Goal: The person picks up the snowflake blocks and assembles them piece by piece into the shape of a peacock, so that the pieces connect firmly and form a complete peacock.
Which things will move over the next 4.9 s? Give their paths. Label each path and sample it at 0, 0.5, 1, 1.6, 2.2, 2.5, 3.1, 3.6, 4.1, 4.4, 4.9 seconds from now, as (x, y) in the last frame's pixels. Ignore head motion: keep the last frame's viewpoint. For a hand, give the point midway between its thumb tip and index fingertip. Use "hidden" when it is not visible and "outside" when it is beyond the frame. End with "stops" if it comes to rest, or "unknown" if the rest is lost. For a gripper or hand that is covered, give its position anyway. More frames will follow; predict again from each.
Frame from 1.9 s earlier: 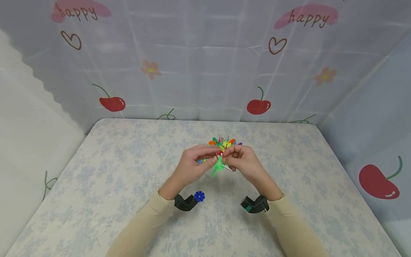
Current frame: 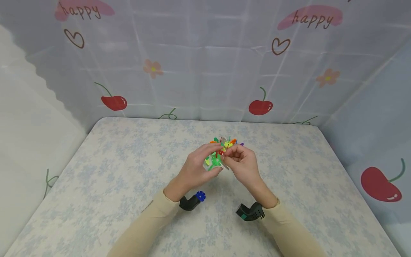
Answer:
dark blue snowflake disc: (200, 196) (200, 196) (200, 196) (201, 199) (208, 196) (222, 154) (221, 155) (221, 155) (221, 157) stops
red, white and green snowflake assembly: (218, 159) (217, 159) (210, 157) (204, 153) (205, 155) (207, 158) (213, 164) (211, 163) (212, 164) (215, 167) (214, 168)
left hand: (223, 157) (216, 151) (208, 148) (202, 143) (204, 146) (208, 148) (213, 156) (210, 154) (212, 156) (215, 159) (215, 159)
right hand: (225, 157) (226, 157) (223, 156) (204, 198) (210, 196) (222, 162) stops

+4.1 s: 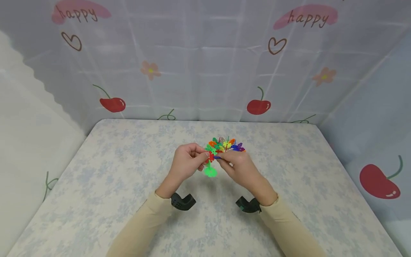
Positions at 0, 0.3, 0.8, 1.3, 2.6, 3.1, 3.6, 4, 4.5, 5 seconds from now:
dark blue snowflake disc: (218, 157) (218, 158) (217, 159) (217, 169) (218, 173) stops
red, white and green snowflake assembly: (211, 164) (213, 167) (213, 168) (210, 175) (211, 179) stops
multicolored snowflake peacock body: (225, 147) (225, 147) (225, 147) (225, 147) (226, 156) (224, 158) (229, 158) stops
left hand: (210, 156) (213, 159) (213, 159) (214, 168) (215, 173) stops
right hand: (218, 161) (219, 162) (219, 159) (241, 143) (240, 148) (239, 156) (239, 152) (236, 152) (235, 153) (235, 155)

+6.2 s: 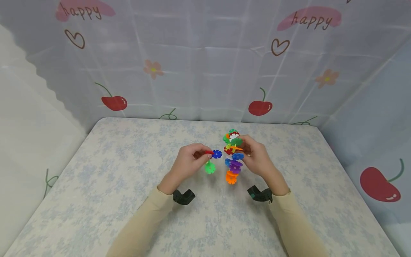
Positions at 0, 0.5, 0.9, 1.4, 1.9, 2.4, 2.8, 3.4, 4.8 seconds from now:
red, white and green snowflake assembly: (210, 161) (210, 162) (207, 163) (208, 163) (201, 169) (187, 158) (182, 156) (181, 157) (185, 159)
multicolored snowflake peacock body: (234, 155) (231, 159) (228, 160) (226, 159) (217, 163) (200, 152) (195, 150) (195, 151) (198, 155)
yellow, green and blue snowflake assembly: (202, 158) (202, 158) (202, 158) (202, 158) (202, 158) (202, 158) (202, 158) (205, 165) (214, 155)
left hand: (213, 155) (215, 157) (214, 157) (214, 155) (213, 159) (197, 148) (191, 145) (191, 147) (197, 148)
right hand: (239, 147) (234, 151) (232, 153) (230, 151) (220, 155) (216, 148) (206, 155) (212, 159) (218, 151)

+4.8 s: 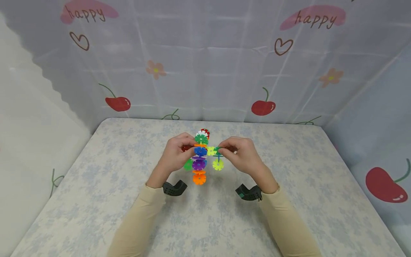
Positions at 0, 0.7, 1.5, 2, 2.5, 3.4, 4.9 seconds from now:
dark blue snowflake disc: hidden hidden hidden (203, 161) (203, 161) (215, 167) (217, 165)
red, white and green snowflake assembly: (187, 159) (192, 160) (199, 167) (197, 167) (197, 167) (211, 177) (217, 176)
multicolored snowflake peacock body: (201, 155) (206, 156) (211, 164) (213, 164) (212, 163) (223, 162) (219, 157)
yellow, green and blue snowflake assembly: (216, 156) (219, 157) (221, 162) (222, 163) (222, 162) hidden hidden
left hand: (199, 148) (204, 150) (209, 159) (204, 154) (200, 160) (210, 160) (207, 155)
right hand: (221, 151) (222, 151) (224, 158) (224, 157) (226, 161) (230, 147) (231, 160)

